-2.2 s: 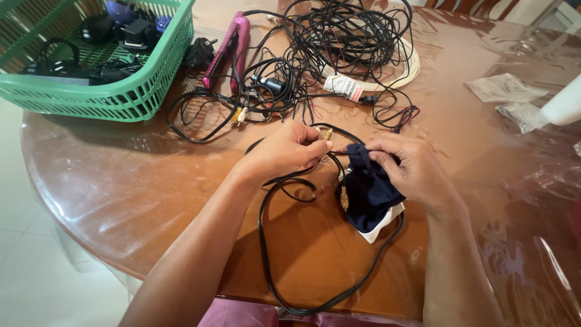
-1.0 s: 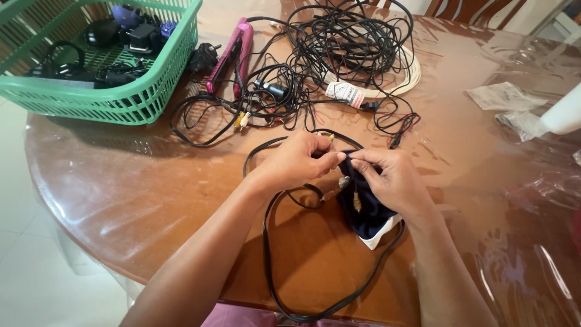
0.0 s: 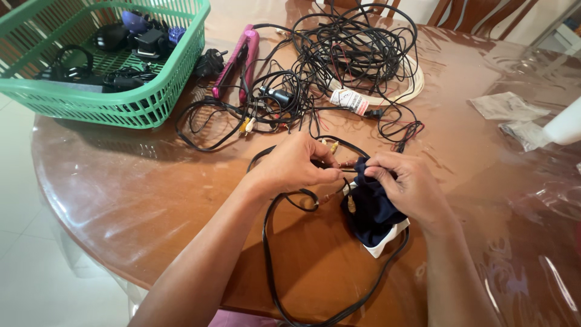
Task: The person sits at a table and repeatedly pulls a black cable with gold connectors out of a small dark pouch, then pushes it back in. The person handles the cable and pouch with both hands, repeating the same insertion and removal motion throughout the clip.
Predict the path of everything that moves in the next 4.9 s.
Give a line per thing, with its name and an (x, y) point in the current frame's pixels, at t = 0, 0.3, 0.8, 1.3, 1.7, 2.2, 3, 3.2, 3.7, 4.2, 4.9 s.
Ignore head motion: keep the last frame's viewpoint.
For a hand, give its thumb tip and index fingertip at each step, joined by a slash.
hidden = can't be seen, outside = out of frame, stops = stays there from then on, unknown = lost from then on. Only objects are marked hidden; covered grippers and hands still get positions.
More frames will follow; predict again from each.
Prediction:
dark navy cloth pouch with white edge: (375, 209) (380, 200) (371, 211) (372, 214) (372, 216) (372, 218) (368, 218) (367, 220) (369, 215) (372, 208) (369, 214)
left hand: (337, 177)/(335, 172) (334, 176)/(336, 172) (349, 168)/(350, 165) (340, 190)/(337, 192) (342, 179)/(336, 179) (342, 185)/(339, 182) (337, 191)/(337, 183) (334, 189)/(336, 181) (338, 166)/(335, 170) (337, 175)/(338, 173) (343, 178)/(342, 177)
right hand: (370, 170)/(369, 168) (395, 146)/(392, 149) (362, 167)/(357, 167) (364, 187)/(354, 184) (358, 184)/(351, 180) (357, 189)/(349, 186) (357, 191)/(352, 185) (356, 193)/(353, 183) (367, 186)/(362, 181) (382, 168)/(374, 161) (361, 178)/(355, 179)

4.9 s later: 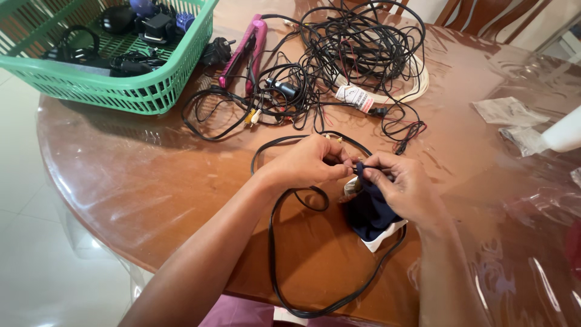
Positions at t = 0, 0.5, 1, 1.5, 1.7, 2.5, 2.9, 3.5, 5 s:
left hand: (348, 171)/(346, 171) (342, 169)/(342, 173) (348, 175)/(341, 178) (342, 173)/(331, 178) (339, 169)/(324, 173) (344, 164)/(333, 171) (342, 163)/(331, 171) (348, 161)/(335, 170) (335, 134)/(327, 142)
right hand: (366, 173)/(360, 173) (368, 172)/(362, 172) (363, 176)/(358, 174) (370, 183)/(366, 185) (374, 185)/(371, 187) (355, 177)/(354, 173) (364, 180)/(368, 186) (354, 175)/(356, 169) (368, 176)/(368, 185)

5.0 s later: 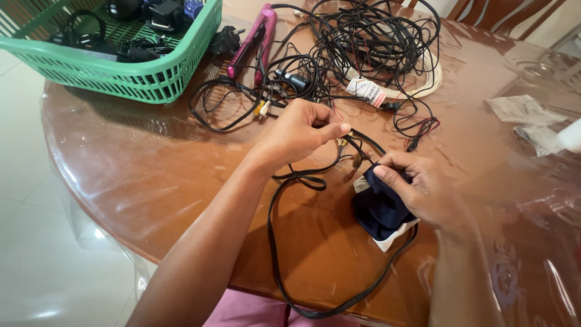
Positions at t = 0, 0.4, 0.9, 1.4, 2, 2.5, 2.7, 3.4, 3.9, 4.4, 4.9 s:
dark navy cloth pouch with white edge: (382, 205) (383, 202) (382, 204) (381, 200) (385, 191) (382, 196) (384, 191) (382, 193) (386, 197) (386, 192) (379, 198)
left hand: (346, 128)/(337, 137) (342, 117)/(334, 129) (342, 118)/(332, 130) (335, 115)/(330, 126) (337, 114)/(330, 129) (335, 111)/(325, 128) (334, 112)/(324, 128) (333, 112)/(325, 126) (334, 129)/(332, 126) (353, 142)/(350, 136) (351, 143)/(347, 138)
right hand: (378, 172)/(378, 182) (379, 168)/(370, 164) (376, 156)/(368, 159) (375, 162)/(370, 162) (399, 146)/(397, 142) (383, 158)/(393, 153) (391, 153)/(392, 146) (392, 147)/(383, 146) (401, 142)/(396, 150) (401, 140)/(394, 142) (377, 154)/(370, 154)

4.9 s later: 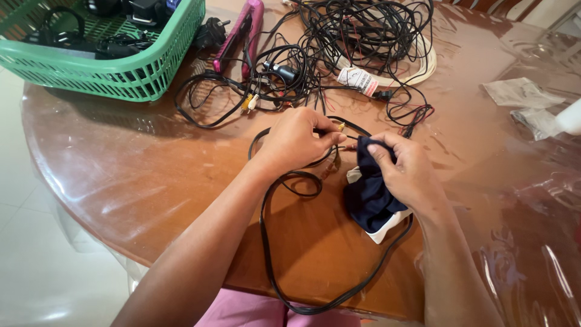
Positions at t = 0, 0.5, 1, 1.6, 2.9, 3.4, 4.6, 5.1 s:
black cable with gold connectors: (289, 174) (293, 175) (293, 178) (294, 179) (302, 185) (303, 188) (298, 181) (302, 185)
left hand: (343, 136)/(339, 131) (347, 137)/(343, 136) (350, 144)/(353, 139) (350, 143)/(353, 142) (349, 128)/(351, 130) (349, 143)/(354, 134) (341, 121)/(337, 111) (350, 139)/(350, 127)
right hand: (370, 146)/(364, 147) (382, 132)/(376, 142) (393, 126)/(389, 142) (399, 126)/(395, 142) (357, 150)/(353, 138) (356, 152)/(356, 151) (362, 150)/(358, 163) (355, 148)/(345, 158)

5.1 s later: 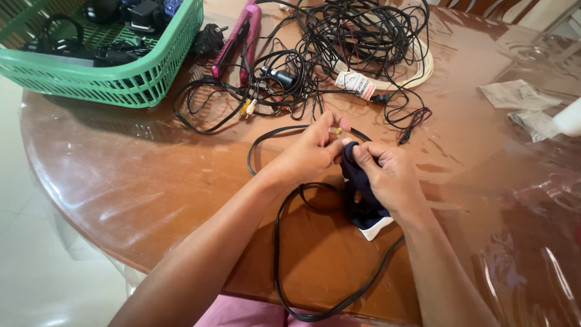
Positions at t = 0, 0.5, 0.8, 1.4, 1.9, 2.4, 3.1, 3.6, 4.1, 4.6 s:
black cable with gold connectors: (301, 186) (299, 180) (302, 184) (304, 181) (306, 180) (299, 176) stops
dark navy cloth pouch with white edge: (363, 193) (369, 186) (370, 189) (373, 189) (369, 190) (369, 189) (369, 189) (369, 189) stops
left hand: (350, 139)/(349, 128) (344, 118)/(340, 105) (353, 138)/(349, 123) (344, 124)/(337, 112) (351, 131)/(344, 117) (333, 109)/(319, 99) (332, 108)/(318, 95) (332, 109)/(317, 95) (328, 104)/(314, 91) (325, 103)/(312, 90)
right hand: (355, 149)/(345, 159) (370, 142)/(353, 150) (370, 145)/(354, 152) (371, 154)/(366, 156) (361, 146)/(353, 158) (363, 155)/(352, 151) (368, 152)/(360, 149) (368, 152)/(365, 155) (371, 146)/(360, 140) (375, 146)/(371, 143)

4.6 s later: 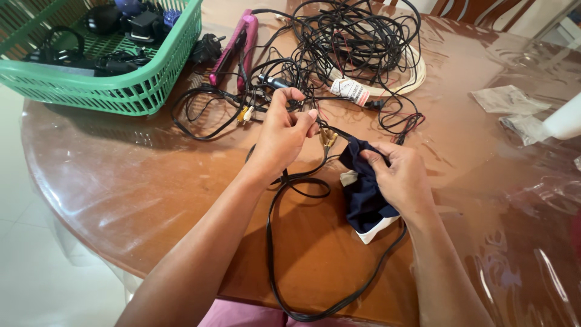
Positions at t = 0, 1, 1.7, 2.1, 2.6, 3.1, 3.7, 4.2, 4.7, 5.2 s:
black cable with gold connectors: (289, 181) (290, 204) (299, 186) (300, 189) (299, 187) (293, 191) (289, 188) (291, 189) (290, 181) (290, 179)
dark navy cloth pouch with white edge: (365, 192) (355, 179) (365, 196) (359, 197) (364, 202) (364, 200) (367, 206) stops
left hand: (315, 112)/(303, 99) (347, 147)/(348, 123) (340, 145)/(334, 136) (344, 149)/(341, 137) (342, 145)/(338, 131) (346, 157)/(347, 142) (343, 163)/(347, 140) (345, 161)/(350, 138) (338, 157)/(337, 128) (334, 159)/(337, 123)
right hand: (365, 152)/(361, 150) (368, 154)/(359, 148) (371, 154)/(363, 141) (360, 160)/(350, 147) (360, 159)/(354, 152) (358, 163)/(349, 167) (359, 183)/(345, 183) (360, 175)/(352, 184) (362, 190)/(352, 194) (363, 184)/(349, 187)

